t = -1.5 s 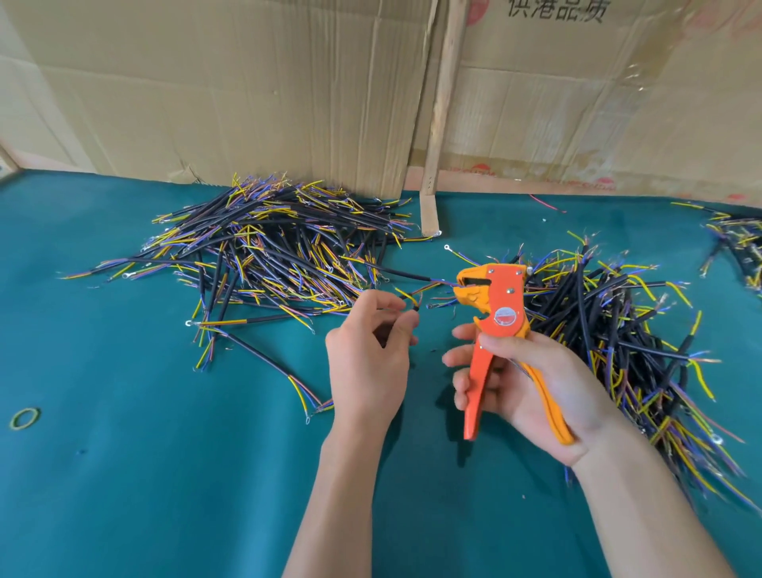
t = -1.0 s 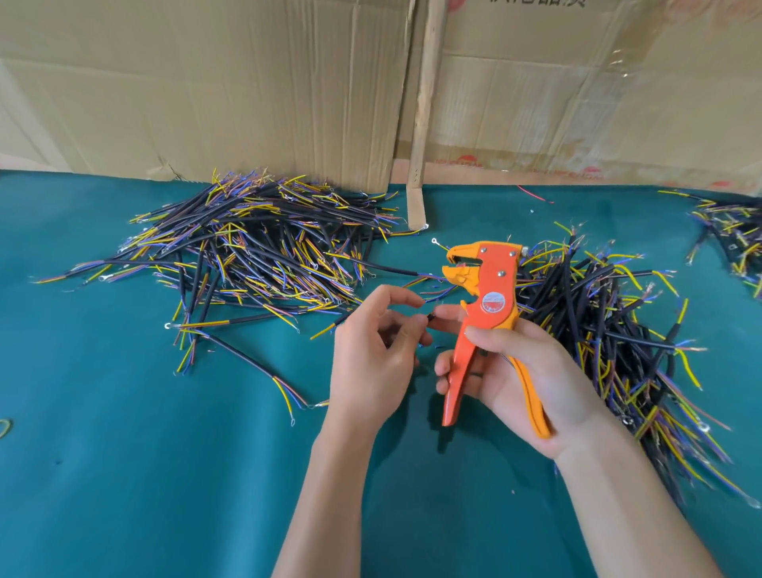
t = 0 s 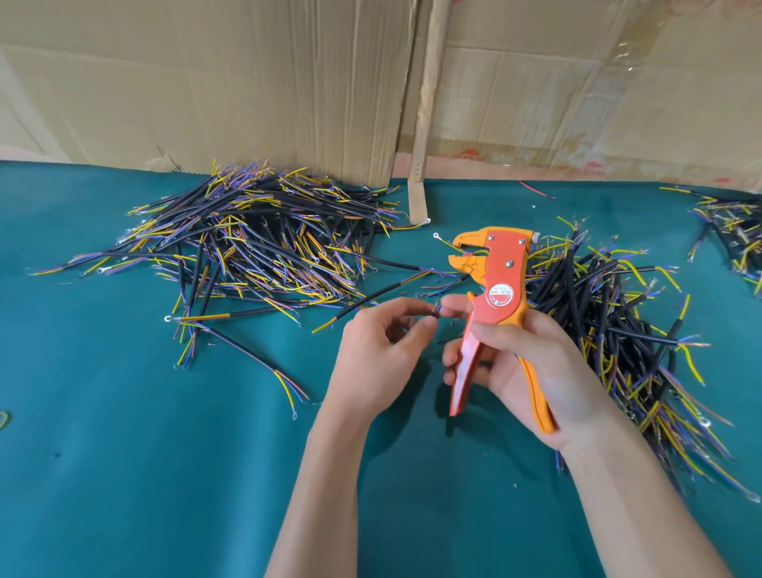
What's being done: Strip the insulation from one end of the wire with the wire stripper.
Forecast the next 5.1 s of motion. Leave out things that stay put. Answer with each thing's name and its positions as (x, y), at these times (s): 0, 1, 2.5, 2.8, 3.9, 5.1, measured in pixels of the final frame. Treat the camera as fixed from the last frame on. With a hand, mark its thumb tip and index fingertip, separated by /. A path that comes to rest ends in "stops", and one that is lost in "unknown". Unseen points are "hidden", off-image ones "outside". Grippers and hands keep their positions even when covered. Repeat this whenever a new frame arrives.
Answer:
orange wire stripper: (500, 300) (467, 325) (466, 332) (465, 331) (465, 331) (504, 306)
short black cable with colored cores: (431, 312) (372, 317) (375, 315) (376, 315) (378, 316) (374, 303)
left hand: (428, 318)/(438, 315) (393, 303)/(410, 302) (398, 307)/(403, 296) (398, 307)/(403, 297) (403, 312)/(407, 305) (391, 301)/(395, 293)
right hand: (470, 330)/(442, 309) (437, 376)/(414, 352) (435, 395)/(422, 360) (429, 386)/(425, 362) (425, 384)/(425, 363) (450, 343)/(454, 319)

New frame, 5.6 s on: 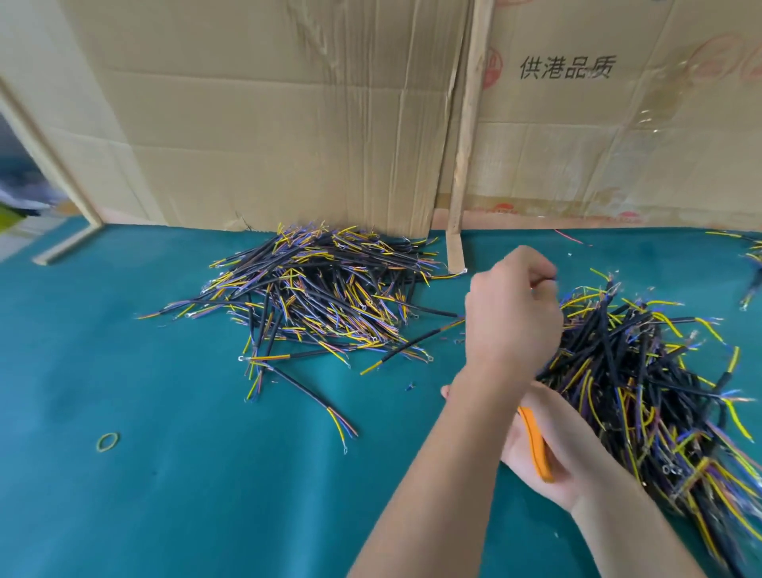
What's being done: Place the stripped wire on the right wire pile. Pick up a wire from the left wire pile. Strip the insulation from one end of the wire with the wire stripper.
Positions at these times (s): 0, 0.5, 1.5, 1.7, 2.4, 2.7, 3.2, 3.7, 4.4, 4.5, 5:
orange wire stripper: (514, 357) (494, 358) (558, 345) (512, 341) (540, 335) (493, 357) (510, 348) (502, 354) (496, 358) (495, 359) (501, 356)
short black cable with colored cores: hidden hidden hidden (383, 290) (399, 352) (384, 332) (416, 377) (429, 373) (441, 361) stops
left hand: (537, 286)/(549, 277) (548, 261)/(536, 250) (344, 296)/(353, 299) (366, 283)/(374, 282) (370, 374)/(377, 364) (349, 295)/(357, 301) (417, 339)/(419, 332) (450, 364)/(454, 341) (435, 358)/(458, 335) (434, 359)/(461, 346) (450, 367)/(449, 352)

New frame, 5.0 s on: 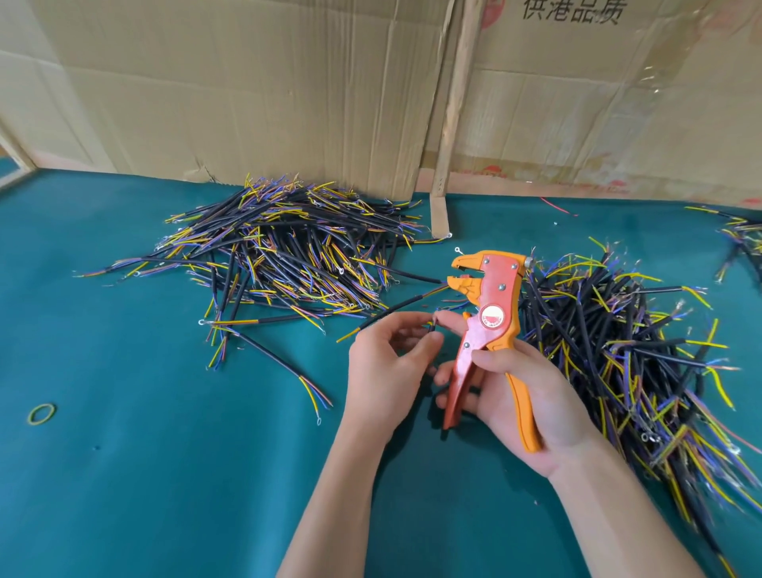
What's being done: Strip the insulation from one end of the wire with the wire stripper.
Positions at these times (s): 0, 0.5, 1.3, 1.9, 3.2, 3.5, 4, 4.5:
orange wire stripper: (492, 322) (501, 318) (475, 348) (480, 346) (470, 347) (474, 347) (475, 346) (483, 347)
short black cable with colored cores: (429, 328) (431, 326) (387, 339) (388, 339) (382, 339) (382, 337) (386, 339) (388, 341)
left hand: (434, 335)/(434, 319) (431, 334)/(436, 329) (407, 323)/(415, 314) (408, 326)/(424, 315) (408, 327)/(413, 316) (407, 325)/(410, 313) (413, 330)/(419, 319) (417, 331)/(424, 321)
right hand: (469, 357)/(435, 320) (480, 352)/(442, 320) (443, 387)/(426, 378) (442, 372)/(450, 381) (433, 384)/(423, 375) (441, 384)/(427, 379) (442, 384)/(434, 381) (450, 370)/(447, 387)

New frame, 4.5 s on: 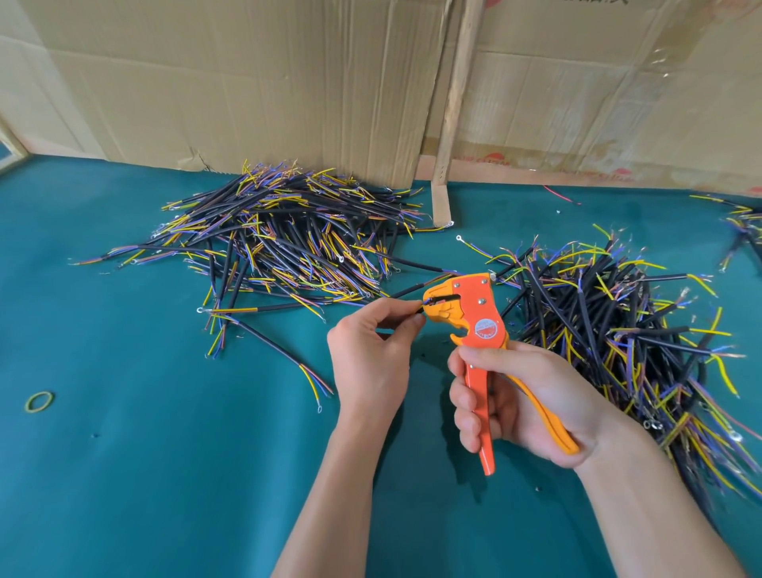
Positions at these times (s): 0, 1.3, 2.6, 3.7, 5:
orange wire stripper: (486, 334) (489, 334) (499, 323) (477, 336) (495, 317)
short black cable with colored cores: (388, 329) (386, 330) (377, 322) (385, 328) (426, 328)
left hand: (418, 319)/(425, 308) (415, 320)/(420, 315) (402, 309)/(406, 305) (405, 315)/(423, 291) (407, 310)/(413, 316)
right hand: (452, 357)/(449, 375) (453, 370)/(453, 370) (461, 368)/(449, 356) (445, 374)/(436, 362) (455, 355)/(434, 318)

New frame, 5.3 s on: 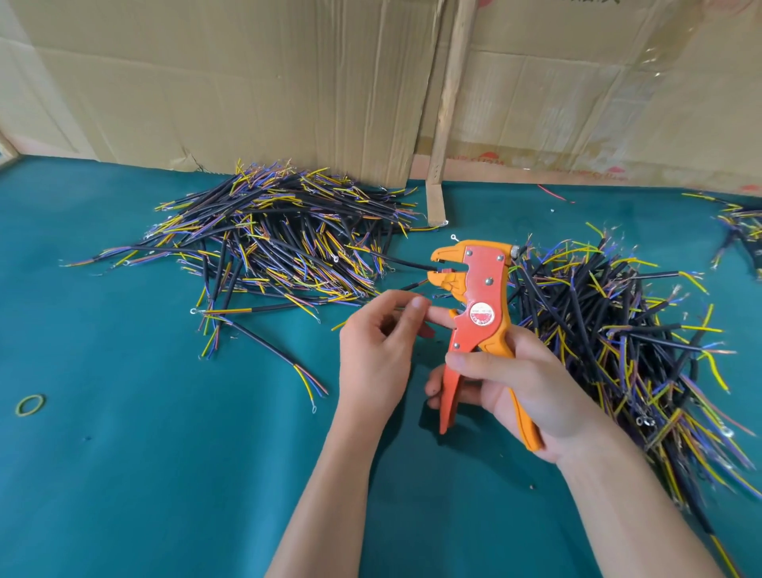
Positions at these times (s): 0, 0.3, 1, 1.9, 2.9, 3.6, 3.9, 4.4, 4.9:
orange wire stripper: (481, 318) (474, 321) (491, 312) (479, 339) (482, 338) (482, 341) (485, 342) (487, 337) (480, 341)
left hand: (419, 301)/(428, 313) (408, 300)/(421, 311) (406, 318)/(413, 321) (398, 316)/(402, 315) (402, 317)/(406, 317) (403, 317)/(407, 318) (406, 319)/(409, 319) (404, 320)/(409, 322) (400, 316)/(406, 317)
right hand: (442, 361)/(422, 317) (437, 362)/(415, 318) (455, 345)/(429, 315) (458, 387)/(432, 377) (455, 388)/(441, 378) (456, 382)/(450, 381) (455, 381)/(459, 383) (454, 369)/(468, 378) (459, 383)/(448, 380)

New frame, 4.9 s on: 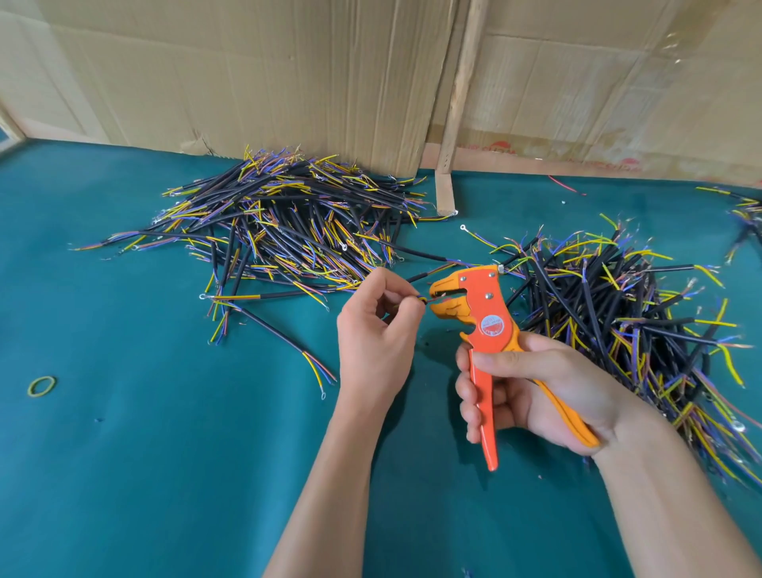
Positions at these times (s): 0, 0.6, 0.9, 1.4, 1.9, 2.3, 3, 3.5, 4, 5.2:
orange wire stripper: (492, 330) (488, 330) (485, 332) (477, 333) (470, 334) (468, 327) (493, 322) (490, 325) (491, 326) (492, 319)
right hand: (471, 372)/(459, 370) (454, 382)/(459, 373) (452, 383)/(459, 376) (441, 376)/(458, 380) (445, 360)/(466, 382) (439, 348)/(479, 380) (461, 369)/(458, 364) (457, 367)/(463, 368) (455, 361)/(464, 368) (447, 344)/(470, 358)

